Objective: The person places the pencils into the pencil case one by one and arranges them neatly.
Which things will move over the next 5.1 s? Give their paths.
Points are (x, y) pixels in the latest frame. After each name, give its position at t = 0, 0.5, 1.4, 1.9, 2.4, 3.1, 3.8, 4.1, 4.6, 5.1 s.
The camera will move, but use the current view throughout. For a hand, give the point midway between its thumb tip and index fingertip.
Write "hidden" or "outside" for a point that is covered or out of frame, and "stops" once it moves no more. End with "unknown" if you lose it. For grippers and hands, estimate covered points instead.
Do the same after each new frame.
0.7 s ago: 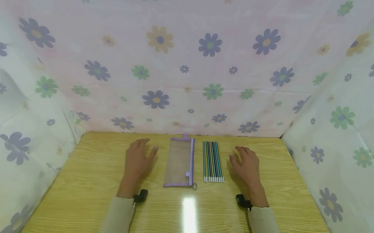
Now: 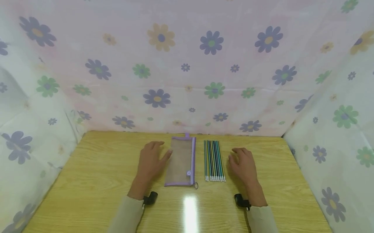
yellow striped pencil: (222, 161) (222, 161) (222, 161) (222, 161) (222, 161) (223, 161) (223, 160) (220, 159) (212, 159) (206, 159)
left hand: (164, 147) (180, 149) (191, 150) (190, 153) (189, 155) (189, 153) stops
right hand: (227, 154) (222, 153) (221, 151) (220, 154) (220, 156) (219, 161) (219, 160) (215, 158) (210, 157) (204, 157)

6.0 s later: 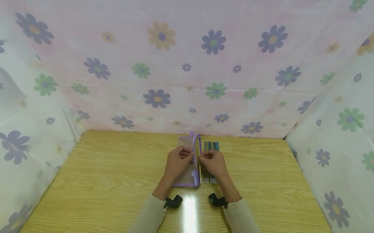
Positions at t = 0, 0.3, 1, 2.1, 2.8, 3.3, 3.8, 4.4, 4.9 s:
right hand: (196, 158) (196, 158) (194, 157) (216, 154) (219, 158) (218, 159) (217, 163) stops

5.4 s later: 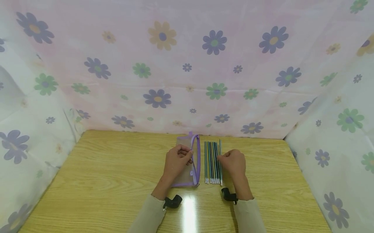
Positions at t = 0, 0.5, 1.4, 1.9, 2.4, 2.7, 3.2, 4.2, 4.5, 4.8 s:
teal striped pencil: (221, 162) (214, 161) (203, 162) (201, 162) (200, 162) (197, 162) hidden hidden hidden hidden
right hand: (216, 160) (210, 160) (200, 159) (198, 158) (197, 157) (196, 158) (197, 157) (212, 155) (216, 156) (216, 157)

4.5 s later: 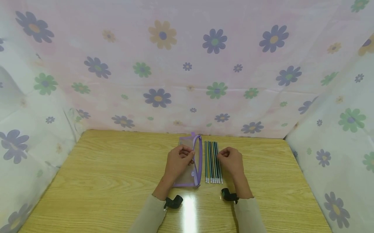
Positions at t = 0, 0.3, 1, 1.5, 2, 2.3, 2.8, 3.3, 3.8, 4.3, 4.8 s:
gray and black striped pencil: (220, 162) (220, 162) (221, 162) (221, 164) (221, 163) (220, 163) (217, 162) (212, 162) (204, 162) (202, 161) (201, 161)
right hand: (216, 155) (216, 157) (216, 160) (217, 162) (217, 162) (216, 161) (213, 161) (207, 160) (202, 159) (198, 157) (197, 156)

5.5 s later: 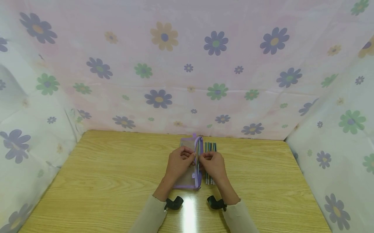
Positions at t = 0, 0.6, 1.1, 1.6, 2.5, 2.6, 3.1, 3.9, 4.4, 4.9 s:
dark striped pencil: (218, 163) (218, 163) (218, 163) (218, 163) (218, 163) (218, 163) (220, 165) (219, 164) (215, 164) (207, 163)
right hand: (196, 157) (197, 157) (207, 156) (212, 156) (215, 160) (215, 162) (216, 164) (215, 164) (213, 163) (204, 162)

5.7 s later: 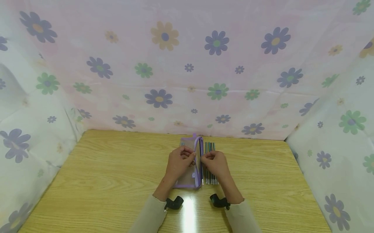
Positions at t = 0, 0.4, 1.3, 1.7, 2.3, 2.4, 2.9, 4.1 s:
right hand: (198, 159) (197, 158) (199, 157) (204, 156) (212, 155) (212, 156) (212, 157) (213, 163)

